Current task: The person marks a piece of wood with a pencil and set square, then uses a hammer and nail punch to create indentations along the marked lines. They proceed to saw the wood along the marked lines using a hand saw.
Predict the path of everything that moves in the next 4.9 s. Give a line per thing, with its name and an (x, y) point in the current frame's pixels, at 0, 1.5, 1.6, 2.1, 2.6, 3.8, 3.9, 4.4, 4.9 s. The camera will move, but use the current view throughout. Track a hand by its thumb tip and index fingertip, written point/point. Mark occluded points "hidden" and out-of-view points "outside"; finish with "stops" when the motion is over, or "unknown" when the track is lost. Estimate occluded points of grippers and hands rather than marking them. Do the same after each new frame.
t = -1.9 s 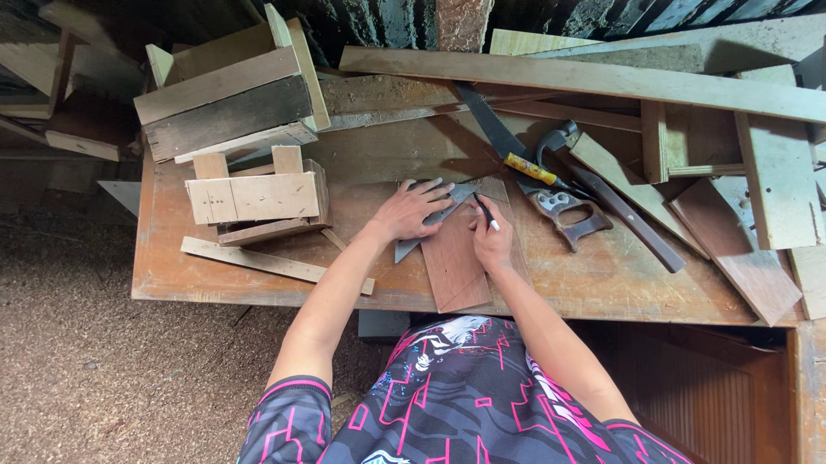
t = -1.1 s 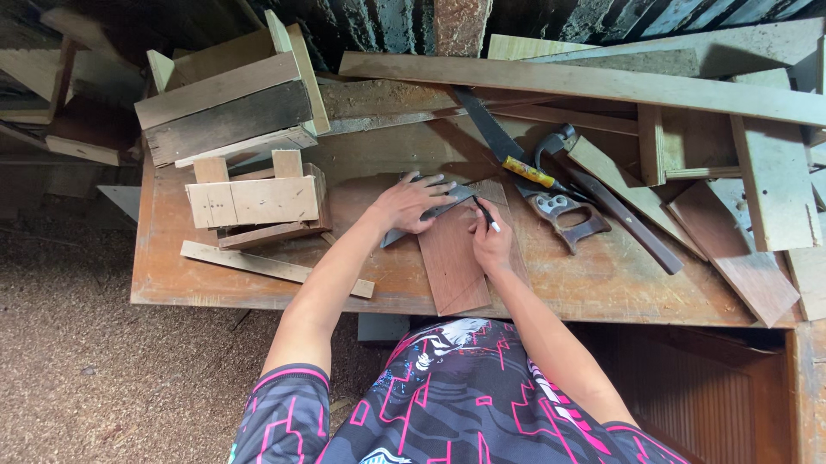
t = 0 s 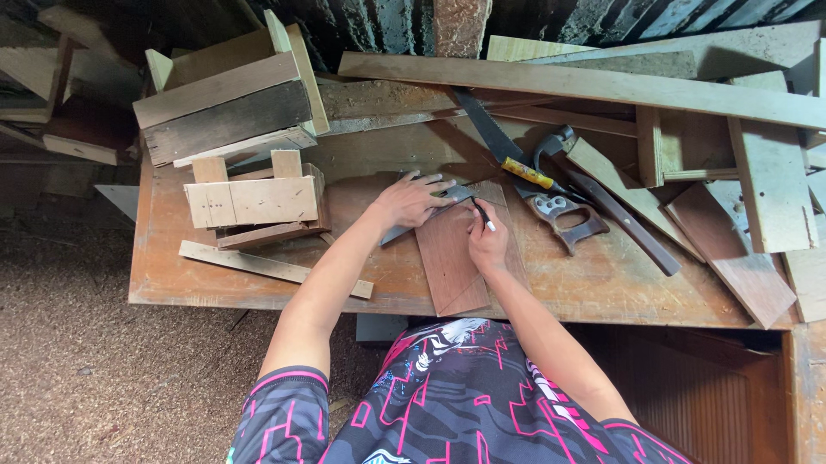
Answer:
metal triangular set square: (430, 208) (417, 218) (413, 221) (411, 228) (414, 219) (432, 224) stops
black marking pen with white end: (483, 214) (529, 224) (530, 222) (563, 225) (557, 224) (504, 213) stops
left hand: (433, 212)/(454, 204) (424, 210)/(435, 192) (420, 211)/(430, 193) (417, 219)/(421, 196) (415, 209)/(415, 186) (448, 227)/(407, 189) (446, 230)/(403, 197) (446, 230)/(401, 200) (450, 228)/(396, 203)
right hand: (476, 212)/(476, 201) (521, 215)/(526, 202) (522, 214)/(526, 201) (558, 215)/(566, 204) (550, 214)/(559, 202) (485, 208)/(491, 202) (487, 206)/(493, 203) (483, 209)/(488, 208) (480, 207)/(482, 209)

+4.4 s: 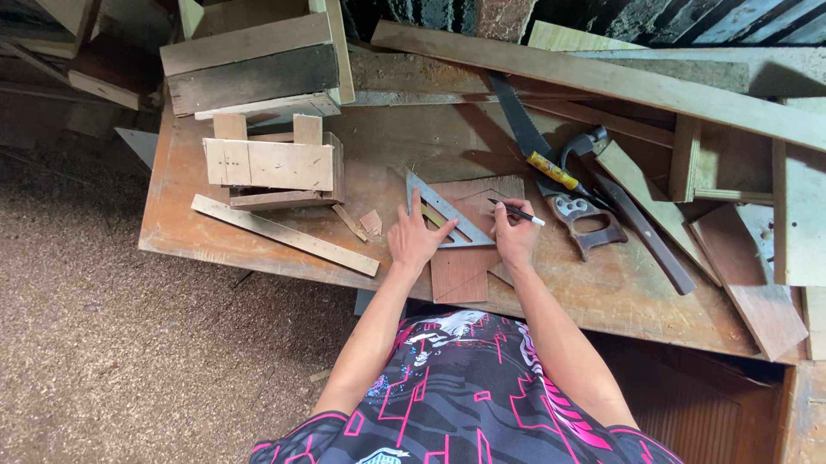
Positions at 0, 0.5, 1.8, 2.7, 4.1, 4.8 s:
metal triangular set square: (440, 219) (441, 222) (432, 223) (438, 227) (436, 224) (408, 222)
black marking pen with white end: (518, 213) (514, 211) (452, 189) (442, 182) (466, 199) (569, 259)
left hand: (457, 225)/(413, 188) (461, 223)/(408, 190) (455, 229)/(409, 194) (457, 231)/(410, 195) (455, 227)/(405, 191) (420, 232)/(402, 178)
right hand: (498, 205)/(503, 204) (495, 203)/(497, 205) (435, 192)/(435, 186) (430, 191)/(430, 187) (454, 208)/(455, 203) (566, 241)/(567, 229)

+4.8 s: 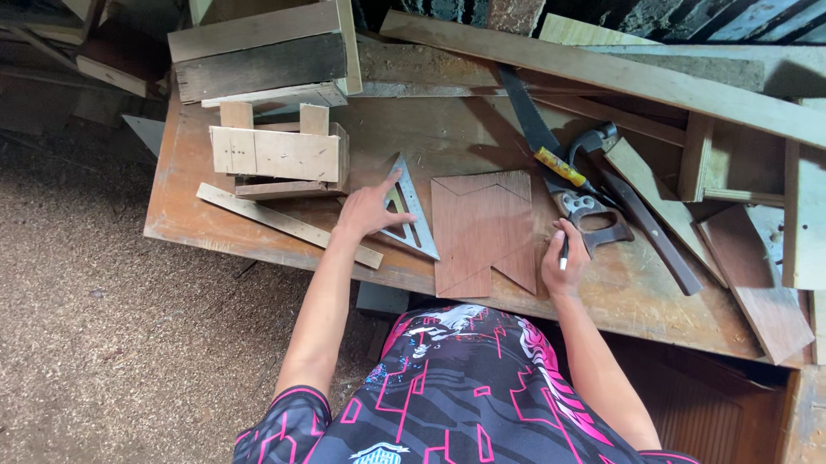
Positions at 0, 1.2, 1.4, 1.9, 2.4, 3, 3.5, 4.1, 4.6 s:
metal triangular set square: (404, 213) (409, 212) (409, 211) (408, 211) (408, 208) (420, 229) (425, 228) (403, 223) (430, 223)
left hand: (416, 223)/(398, 169) (418, 220)/(400, 169) (418, 220)/(399, 168) (418, 219)/(400, 167) (417, 220)/(398, 164) (430, 244)/(421, 186) (433, 240)/(424, 187) (413, 227)/(406, 179) (439, 227)/(433, 179)

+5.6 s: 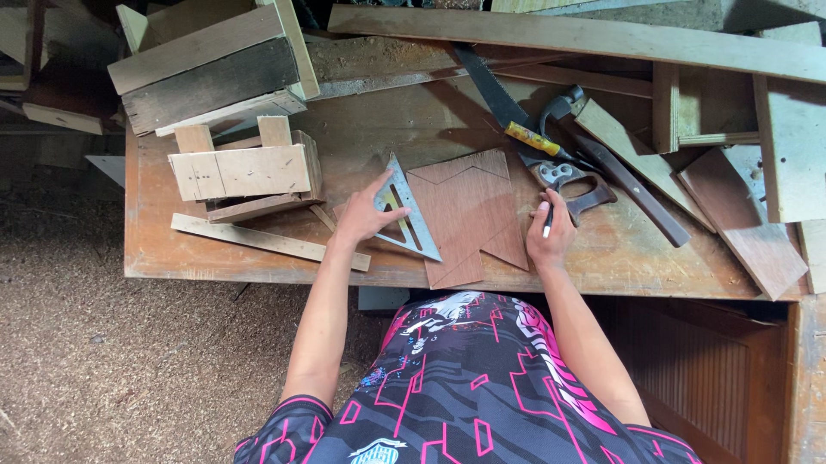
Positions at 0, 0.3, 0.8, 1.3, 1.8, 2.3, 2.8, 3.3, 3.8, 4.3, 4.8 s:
metal triangular set square: (401, 214) (400, 214) (403, 214) (397, 213) (385, 191) (415, 143) (444, 134) stops
black marking pen with white end: (549, 219) (547, 221) (549, 221) (546, 223) (533, 227) (505, 195) (561, 173) stops
notched reddish plywood piece: (466, 215) (466, 215) (466, 215) (466, 215) (466, 215) (466, 215) (456, 219) (451, 231) (449, 240) (458, 243) (458, 243)
yellow-handled chisel: (533, 139) (533, 139) (533, 139) (533, 139) (533, 139) (533, 139) (533, 139) (533, 139) (514, 146) (463, 201) (457, 183)
claw hammer with dark handle: (612, 165) (612, 165) (612, 165) (612, 165) (612, 165) (612, 165) (612, 165) (612, 165) (612, 165) (612, 165) (615, 191)
left hand: (409, 215)/(392, 171) (407, 216)/(390, 170) (408, 212)/(389, 172) (396, 198)/(383, 169) (358, 176)/(348, 154) (383, 153)/(383, 149) (477, 237)/(453, 187) (467, 264)/(450, 212) (463, 266)/(456, 226) (480, 222)/(465, 192) (492, 184)/(481, 163)
right hand: (544, 204)/(548, 191) (545, 205)/(547, 191) (546, 207)/(550, 192) (544, 211)/(552, 193) (534, 217)/(546, 194) (504, 213)/(526, 182) (504, 216)/(545, 195) (506, 215)/(514, 194) (514, 162)/(518, 143) (481, 220)/(473, 200) (592, 182)/(621, 167)

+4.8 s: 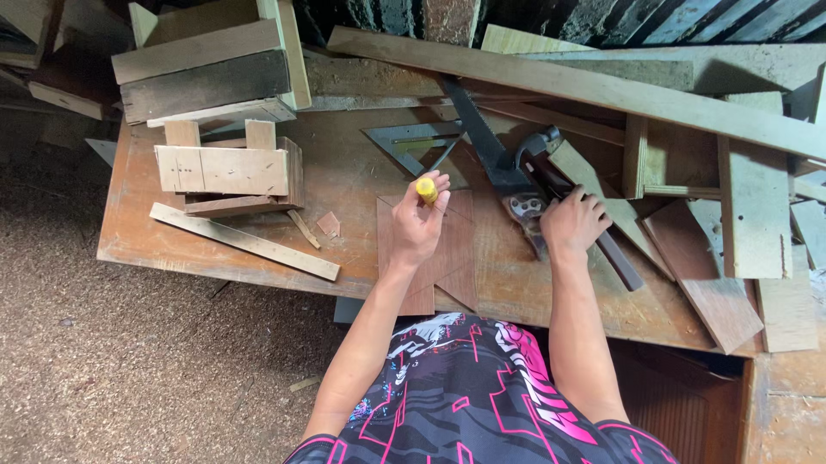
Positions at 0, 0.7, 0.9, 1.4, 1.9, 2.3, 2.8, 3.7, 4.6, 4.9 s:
yellow-handled chisel: (426, 191) (356, 152) (357, 152) (363, 162) (365, 169) (370, 179) (378, 175) stops
claw hammer with dark handle: (577, 206) (574, 196) (570, 167) (506, 198) (514, 208) (464, 198) (393, 216) stops
hand saw: (505, 174) (495, 183) (486, 187) (486, 187) (478, 172) (438, 201) stops
left hand: (445, 190)/(435, 170) (369, 154)/(361, 137) (367, 155)/(359, 135) (366, 166)/(365, 161) (366, 170)/(365, 168) (373, 180)/(362, 188) (373, 170)/(360, 188) stops
right hand: (556, 196)/(584, 183) (560, 194)/(578, 175) (559, 175)/(578, 159) (478, 211)/(514, 200) (495, 201)/(518, 203) (450, 207)/(461, 209) (375, 210)/(385, 214) stops

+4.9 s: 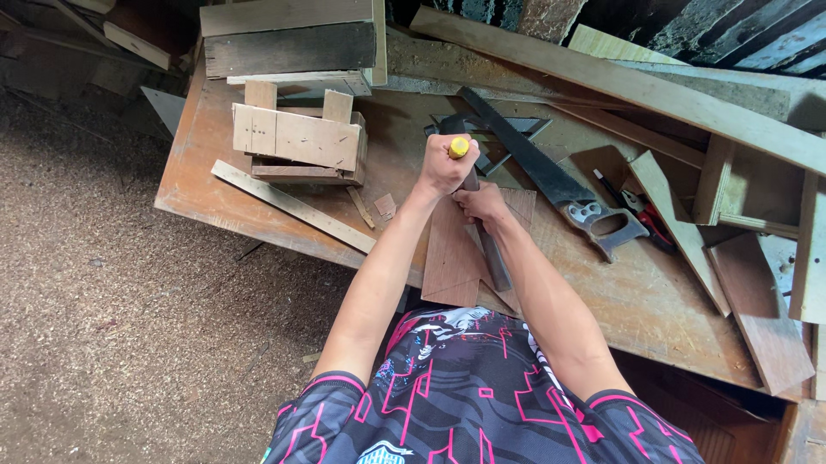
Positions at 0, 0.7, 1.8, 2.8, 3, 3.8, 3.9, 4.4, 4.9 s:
claw hammer with dark handle: (476, 197) (551, 125) (580, 138) (575, 157) (576, 142) (574, 174) (577, 170) (569, 176) (566, 176)
right hand: (454, 194)/(461, 197) (536, 121)/(547, 143) (548, 146)/(577, 148) (542, 159)/(571, 155) (551, 151)/(576, 148) (529, 172)/(561, 171) (532, 168)/(564, 165) (534, 176)/(564, 179) (532, 176)/(557, 175)

